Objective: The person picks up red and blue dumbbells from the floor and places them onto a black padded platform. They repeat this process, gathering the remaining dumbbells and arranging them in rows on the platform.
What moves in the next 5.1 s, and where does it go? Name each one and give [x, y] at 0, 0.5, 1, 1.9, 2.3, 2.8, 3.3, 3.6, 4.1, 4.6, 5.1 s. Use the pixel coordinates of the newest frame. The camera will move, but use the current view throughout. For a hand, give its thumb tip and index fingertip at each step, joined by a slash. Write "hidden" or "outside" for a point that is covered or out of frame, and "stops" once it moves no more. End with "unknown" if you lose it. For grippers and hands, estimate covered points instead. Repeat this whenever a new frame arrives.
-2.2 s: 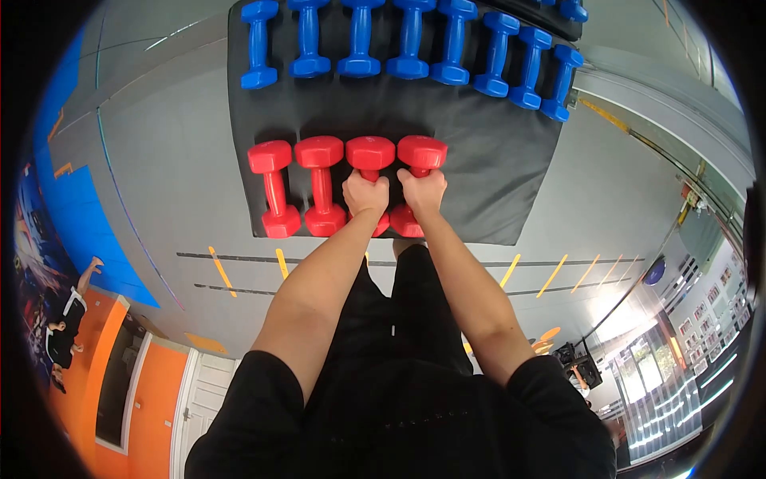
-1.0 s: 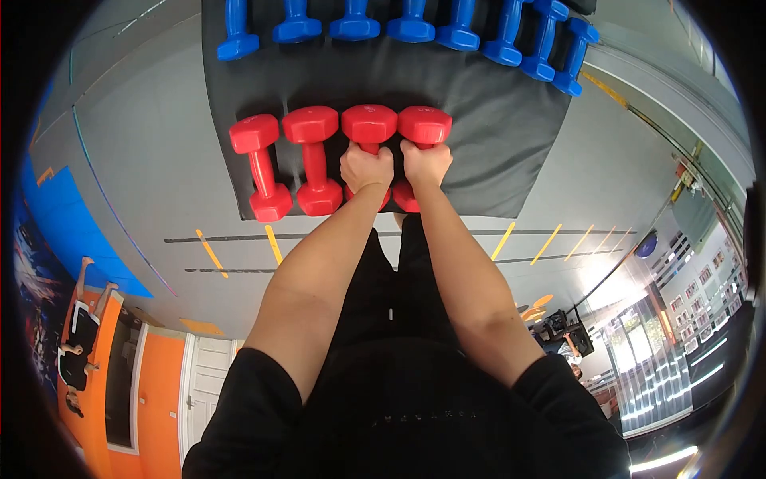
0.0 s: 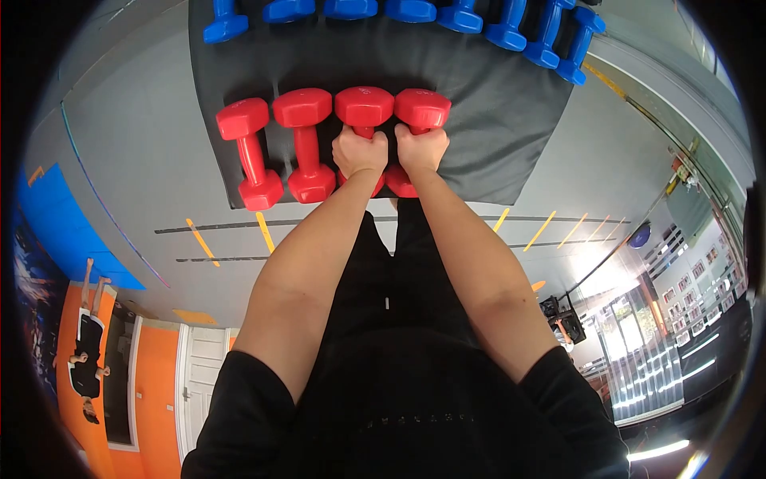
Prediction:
red dumbbell: [363, 144] [363, 143] [360, 141] [397, 136] stops
red dumbbell: [416, 144] [416, 142] [413, 138] [413, 166] [417, 169] [423, 173] stops
left hand: [373, 134]/[363, 126] [373, 136]/[362, 125] [372, 138]/[356, 125] [404, 342]/[404, 338] [436, 360]/[434, 355] [470, 363]/[464, 359] [463, 376]/[458, 374] [462, 378]/[457, 378] [445, 391]/[441, 389] [428, 390]/[424, 389] [413, 388]/[410, 388]
right hand: [405, 125]/[412, 130] [404, 124]/[412, 129] [402, 125]/[414, 126] [398, 209]/[422, 184] [405, 328]/[399, 326] [393, 350]/[392, 346] [428, 382]/[429, 377] [429, 379]/[430, 375] [404, 389]/[403, 386] [390, 387]/[391, 384] [391, 389]/[389, 388]

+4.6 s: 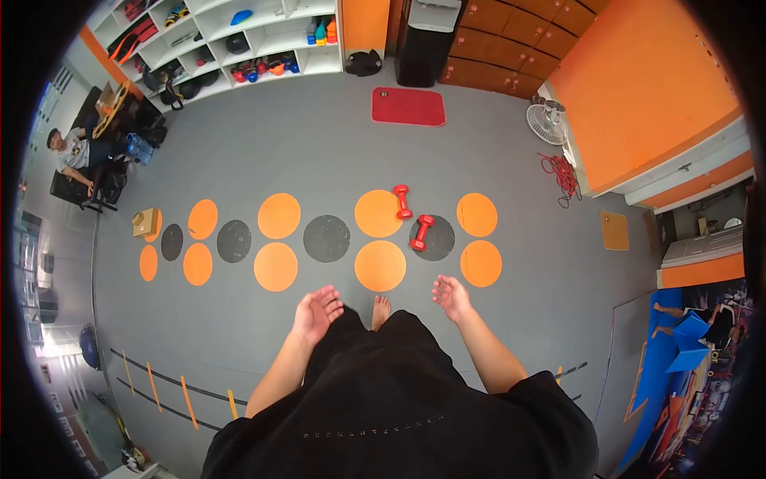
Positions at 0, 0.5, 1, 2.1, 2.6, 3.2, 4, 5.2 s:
red dumbbell: [402, 201] [402, 201] [402, 201] [403, 205] [355, 172] [454, 313] [560, 426] outside
red dumbbell: [423, 232] [423, 232] [423, 232] [423, 232] [437, 167] [449, 165] [487, 429] outside
left hand: [319, 292]/[333, 289] [345, 163]/[355, 168] [392, 143]/[399, 150] [402, 199]/[398, 201] [359, 162]/[359, 165] [447, 300]/[445, 304] [556, 430]/[556, 431] outside
right hand: [446, 278]/[440, 279] [435, 221]/[439, 219] [467, 207]/[468, 209] [417, 226]/[418, 226] [429, 162]/[431, 162] [439, 168]/[442, 167] [490, 439]/[485, 438] outside

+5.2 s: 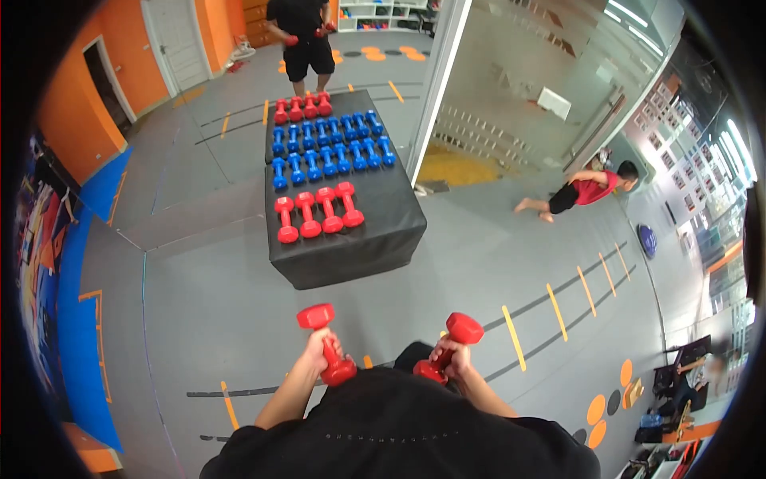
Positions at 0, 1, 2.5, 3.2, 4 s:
red dumbbell: [327, 346] [376, 194] [372, 199] stops
red dumbbell: [448, 350] [461, 226] [391, 191] stops
left hand: [332, 336]/[332, 339] [380, 188]/[379, 191] [374, 190]/[370, 197] [373, 196]/[371, 203] [375, 195]/[375, 197]
right hand: [443, 344]/[444, 345] [456, 217]/[457, 219] [385, 187]/[386, 189] [386, 188]/[387, 192] [389, 187]/[393, 192]

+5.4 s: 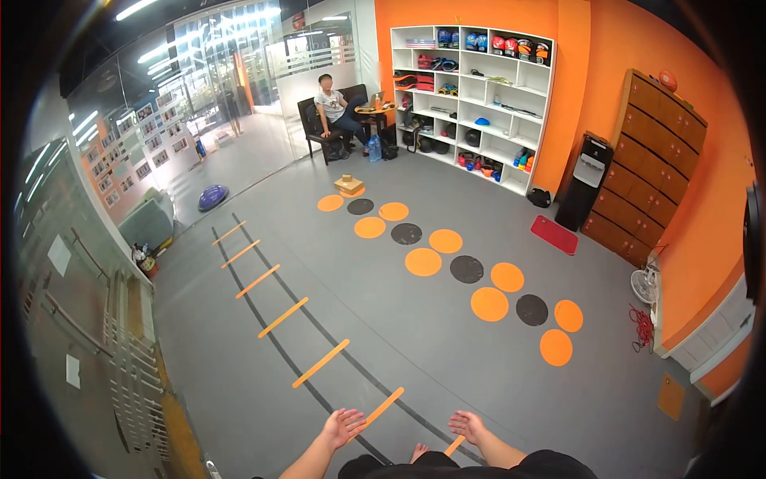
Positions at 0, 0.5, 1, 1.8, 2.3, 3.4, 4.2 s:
left hand: [342, 411]/[355, 412] [359, 331]/[374, 333] [291, 302]/[302, 299] [389, 312]/[376, 307] [472, 283]/[457, 279] [500, 188]/[490, 189] [573, 202]/[564, 202]
right hand: [460, 413]/[455, 414] [453, 350]/[446, 354] [380, 263]/[377, 269] [322, 270]/[324, 277] [409, 233]/[413, 242] [454, 175]/[457, 178] [528, 174]/[533, 177]

